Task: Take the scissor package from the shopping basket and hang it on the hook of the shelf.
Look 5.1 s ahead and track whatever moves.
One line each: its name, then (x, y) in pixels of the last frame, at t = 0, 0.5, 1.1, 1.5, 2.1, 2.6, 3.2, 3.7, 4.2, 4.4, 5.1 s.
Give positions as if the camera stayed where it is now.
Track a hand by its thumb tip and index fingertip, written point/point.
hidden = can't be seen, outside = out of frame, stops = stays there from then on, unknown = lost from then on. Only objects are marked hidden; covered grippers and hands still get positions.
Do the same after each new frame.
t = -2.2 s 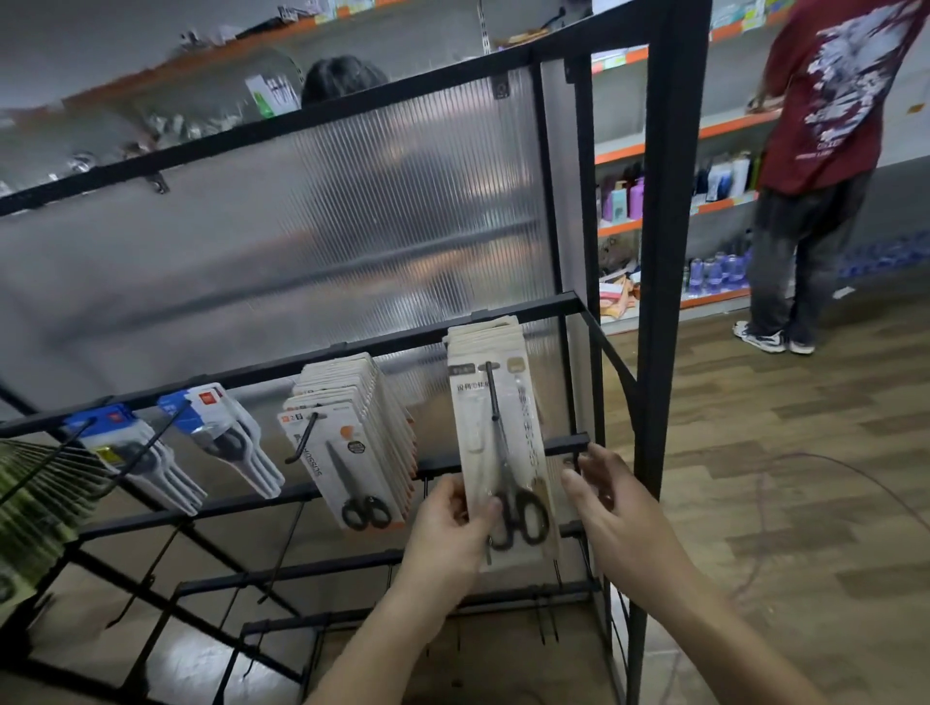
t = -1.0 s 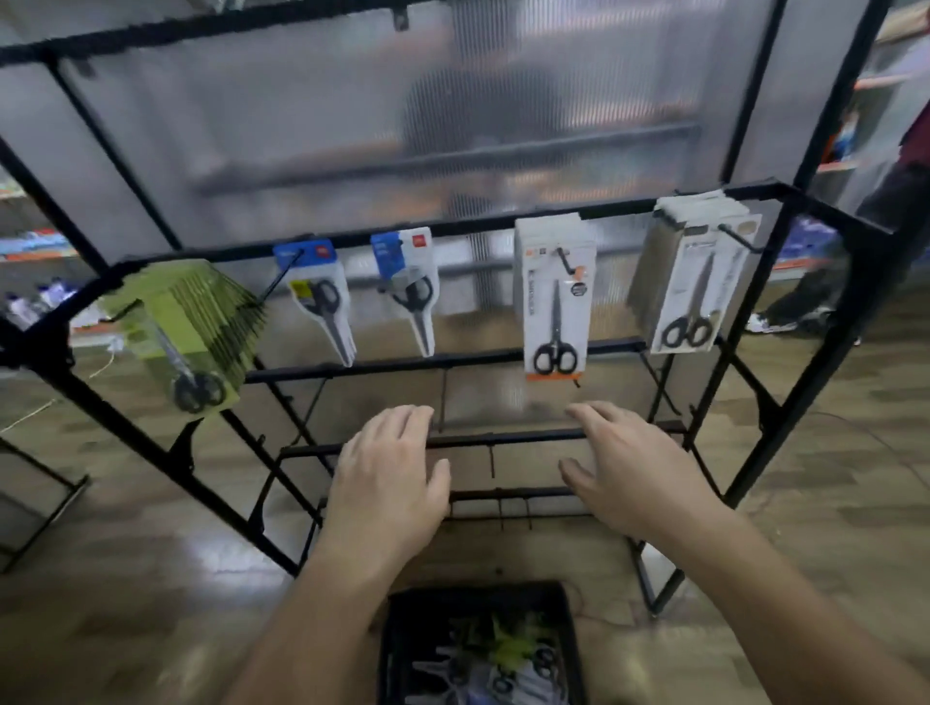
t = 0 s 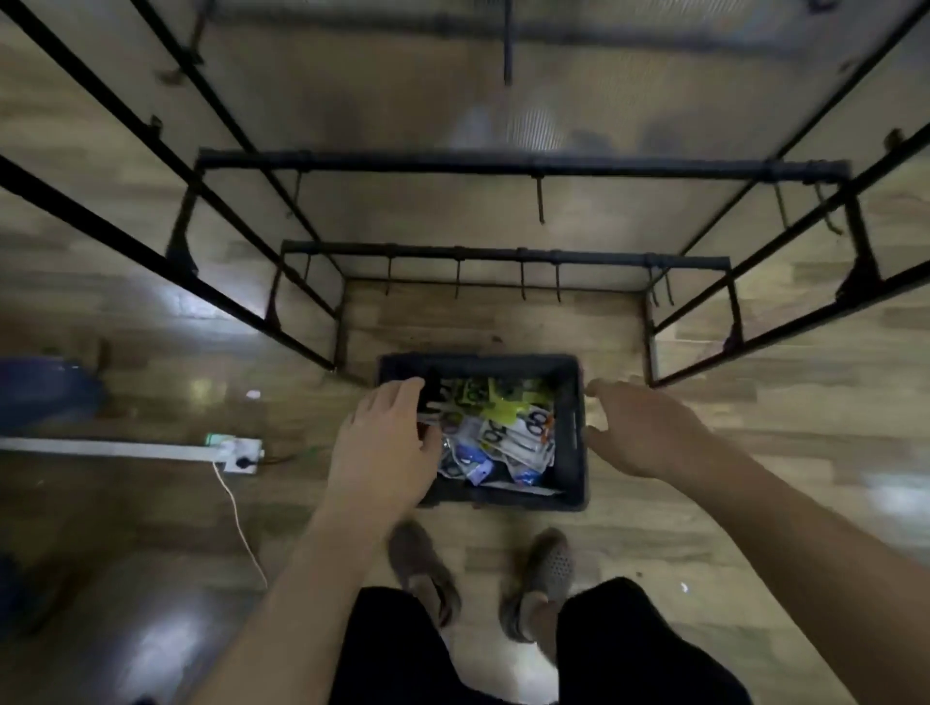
white and beige scissors package: (509, 440) (509, 440) (496, 434) (493, 449) (479, 459) (460, 431) (445, 425) (436, 411) stops
left hand: (434, 424)/(418, 378) (462, 453)/(460, 425) (483, 435)/(481, 422) (473, 435)/(472, 421) (466, 443)/(465, 429) (455, 426)/(450, 424) (437, 421)/(440, 417) (432, 421)/(435, 407) (427, 412)/(430, 408) stops
right hand: (579, 424)/(589, 400) (505, 453)/(507, 451) (517, 446)/(513, 436) (505, 450)/(501, 439) (499, 471)/(481, 441) (470, 443)/(456, 410) (515, 440)/(524, 442) (525, 423)/(523, 427) (487, 419)/(509, 417) (491, 400)/(509, 384) (503, 396)/(512, 406)

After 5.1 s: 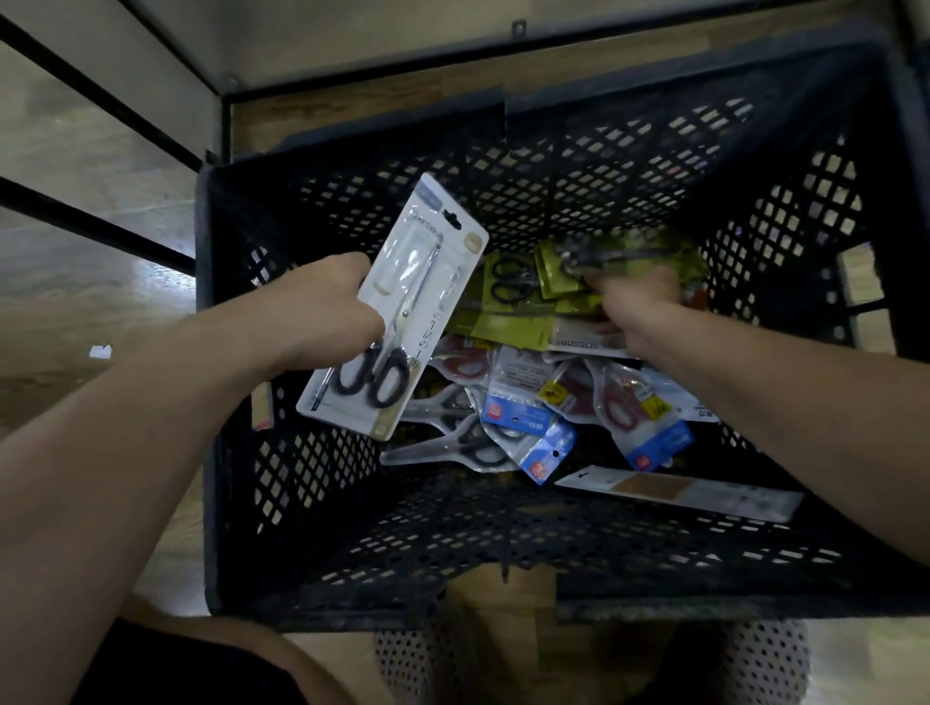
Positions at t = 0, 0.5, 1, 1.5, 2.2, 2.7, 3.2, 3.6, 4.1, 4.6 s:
white and beige scissors package: (398, 307) (399, 313) (421, 283) (653, 276) hidden hidden hidden hidden hidden hidden
green scissors package: (622, 262) (616, 259) (601, 280) outside hidden hidden hidden hidden hidden hidden
left hand: (376, 320)/(386, 298) (368, 320)/(373, 308) (386, 292)/(384, 281) (582, 335)/(636, 285) unknown
right hand: (580, 267)/(604, 291) (595, 255)/(616, 268) (603, 264)/(665, 236) outside unknown

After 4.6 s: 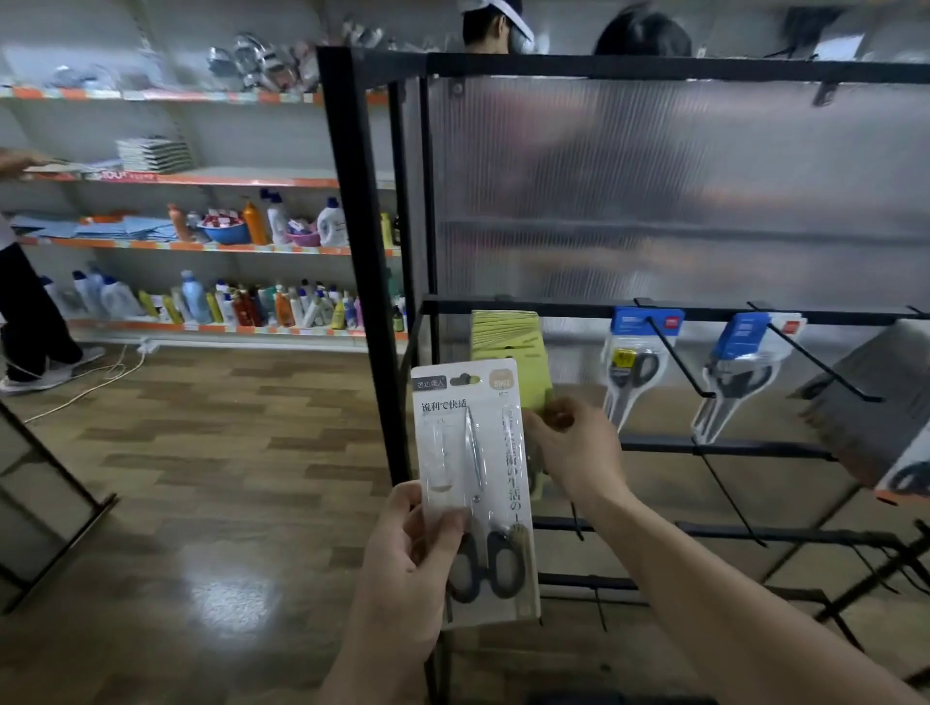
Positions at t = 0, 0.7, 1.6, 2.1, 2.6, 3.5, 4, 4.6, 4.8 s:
white and beige scissors package: (474, 491) (906, 537) outside outside outside outside hidden hidden hidden
green scissors package: (533, 407) (474, 424) stops
left hand: (459, 519)/(455, 505) outside outside outside outside outside/(710, 638) outside outside outside
right hand: (522, 406)/(535, 415) outside outside outside outside outside/(905, 681) outside outside outside

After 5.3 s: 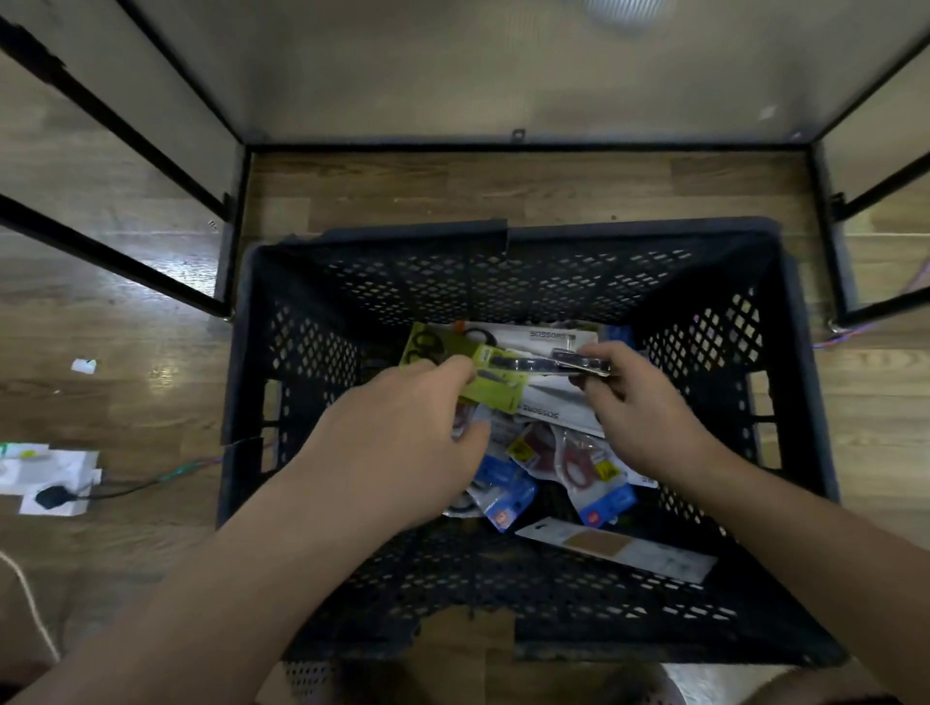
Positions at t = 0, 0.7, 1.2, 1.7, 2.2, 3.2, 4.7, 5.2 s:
green scissors package: (497, 378) (468, 437) (381, 356) (378, 341) (406, 309) hidden hidden hidden
green scissors package: (559, 363) (532, 351) (543, 357) (542, 341) (608, 385) hidden hidden hidden
left hand: (495, 408)/(478, 382) (449, 433)/(458, 414) (375, 401)/(384, 349) (360, 398)/(372, 353) (402, 392)/(395, 354) unknown
right hand: (588, 377)/(571, 354) (559, 388)/(542, 387) (575, 446)/(561, 416) (560, 434)/(541, 402) (594, 495)/(591, 423) unknown

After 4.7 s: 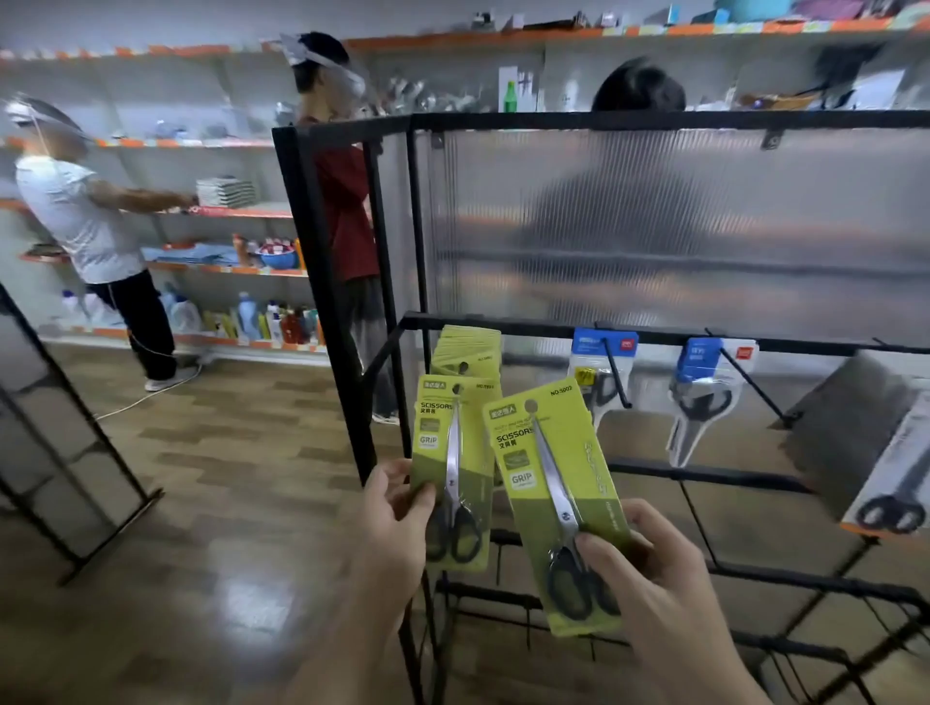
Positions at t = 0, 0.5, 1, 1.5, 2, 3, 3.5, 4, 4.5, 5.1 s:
green scissors package: (455, 472) (444, 439) (447, 436) (417, 410) hidden hidden hidden hidden hidden hidden
green scissors package: (562, 504) (516, 483) (482, 463) (434, 449) (453, 468) (451, 444) stops
left hand: (428, 489)/(424, 470) (428, 455)/(422, 442) (437, 452)/(426, 453) (403, 453)/(411, 447) (411, 473)/(413, 442) (395, 495)/(402, 472) (446, 667)/(457, 597) outside/(581, 702) outside/(689, 681) outside
right hand: (573, 536)/(581, 541) (532, 517)/(528, 520) (498, 496)/(489, 495) (457, 459)/(448, 475) (470, 489)/(455, 496) (468, 501)/(490, 490) outside/(569, 643) outside outside outside

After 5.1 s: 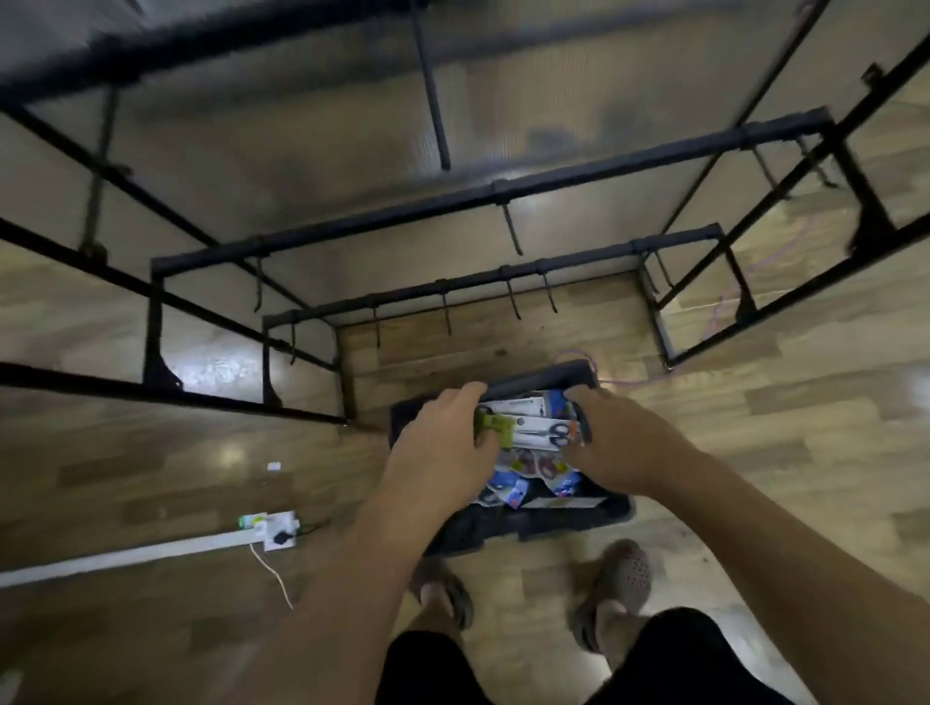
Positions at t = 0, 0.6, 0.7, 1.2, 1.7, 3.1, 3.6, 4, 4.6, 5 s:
white and orange scissors package: (538, 433) (538, 433) (540, 436) (532, 442) (497, 458) (469, 472) outside hidden hidden hidden
green scissors package: (496, 427) (496, 427) (496, 427) (496, 427) (496, 427) (534, 452) (408, 400) hidden hidden hidden
left hand: (492, 423)/(485, 375) (520, 475)/(518, 446) (510, 473)/(507, 445) (508, 469)/(504, 444) (483, 454)/(473, 455) (460, 485)/(464, 480) outside unknown
right hand: (559, 442)/(565, 391) (535, 437)/(531, 404) (529, 434)/(526, 399) (544, 438)/(538, 432) (500, 456)/(491, 454) (541, 476)/(540, 461) (442, 578)/(336, 610) unknown

